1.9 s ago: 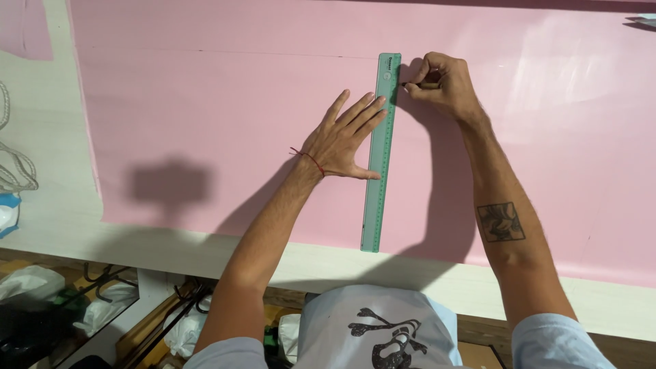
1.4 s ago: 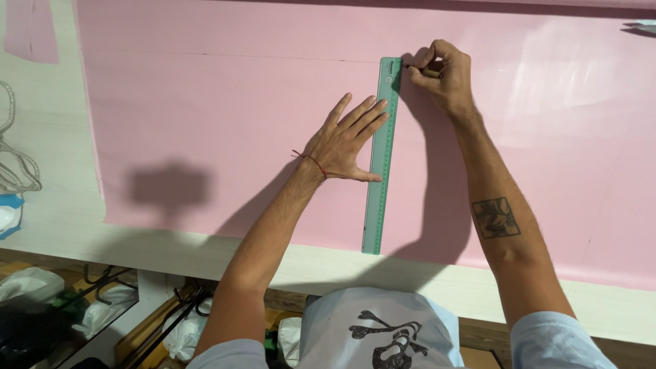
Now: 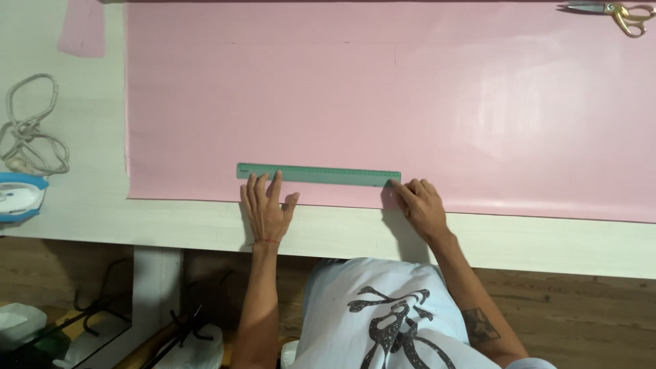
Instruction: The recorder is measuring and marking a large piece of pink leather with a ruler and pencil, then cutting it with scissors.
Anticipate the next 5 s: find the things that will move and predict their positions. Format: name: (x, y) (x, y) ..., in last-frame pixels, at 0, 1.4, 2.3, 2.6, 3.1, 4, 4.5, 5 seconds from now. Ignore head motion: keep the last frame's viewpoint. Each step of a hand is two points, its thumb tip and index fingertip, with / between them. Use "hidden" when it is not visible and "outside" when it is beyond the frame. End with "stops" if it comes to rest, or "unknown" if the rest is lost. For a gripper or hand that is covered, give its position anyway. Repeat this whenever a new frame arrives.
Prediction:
green plastic ruler: (319, 175) (317, 72) (319, 69) (319, 70) (316, 66) (313, 65) (310, 64) (306, 64)
pencil: hidden (399, 117) (401, 116) (400, 116) (347, 93) (253, 54) (256, 54) (262, 34)
left hand: (299, 194)/(278, 173) (293, 115)/(271, 80) (293, 113)/(271, 79) (293, 114)/(272, 79) (289, 111)/(267, 75) (284, 119)/(274, 85) (283, 118)/(273, 85) (282, 115)/(269, 79)
right hand: (401, 193)/(396, 180) (391, 100)/(395, 79) (392, 98)/(397, 77) (391, 98)/(397, 78) (400, 91)/(403, 68) (242, 61)/(251, 56) (243, 61)/(253, 57) (251, 38)/(257, 36)

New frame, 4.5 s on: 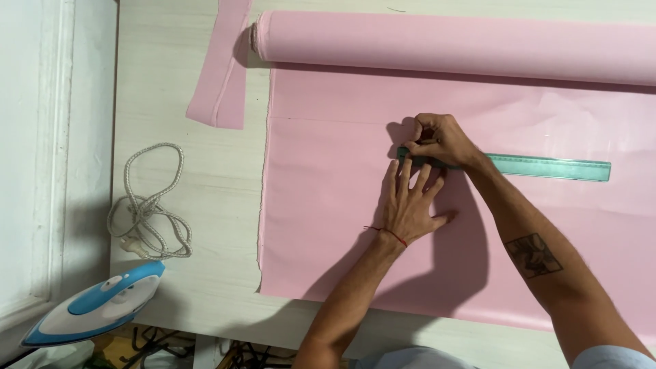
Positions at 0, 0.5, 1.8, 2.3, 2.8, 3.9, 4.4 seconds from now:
green plastic ruler: (503, 164) (495, 162) (494, 162) (494, 161) (492, 161) (492, 161) (488, 208)
pencil: (426, 141) (438, 120) (438, 121) (416, 141) (414, 139) (413, 141) (541, 204)
left hand: (454, 219)/(439, 177) (450, 213)/(438, 171) (450, 210)/(435, 168) (452, 211)/(430, 175) (452, 212)/(430, 175) (453, 210)/(431, 174) (449, 252)/(431, 210)
right hand: (407, 147)/(421, 145) (421, 123)/(431, 122) (419, 122)/(431, 122) (396, 146)/(408, 143) (396, 145)/(410, 142) (396, 142)/(410, 140) (529, 185)/(514, 174)

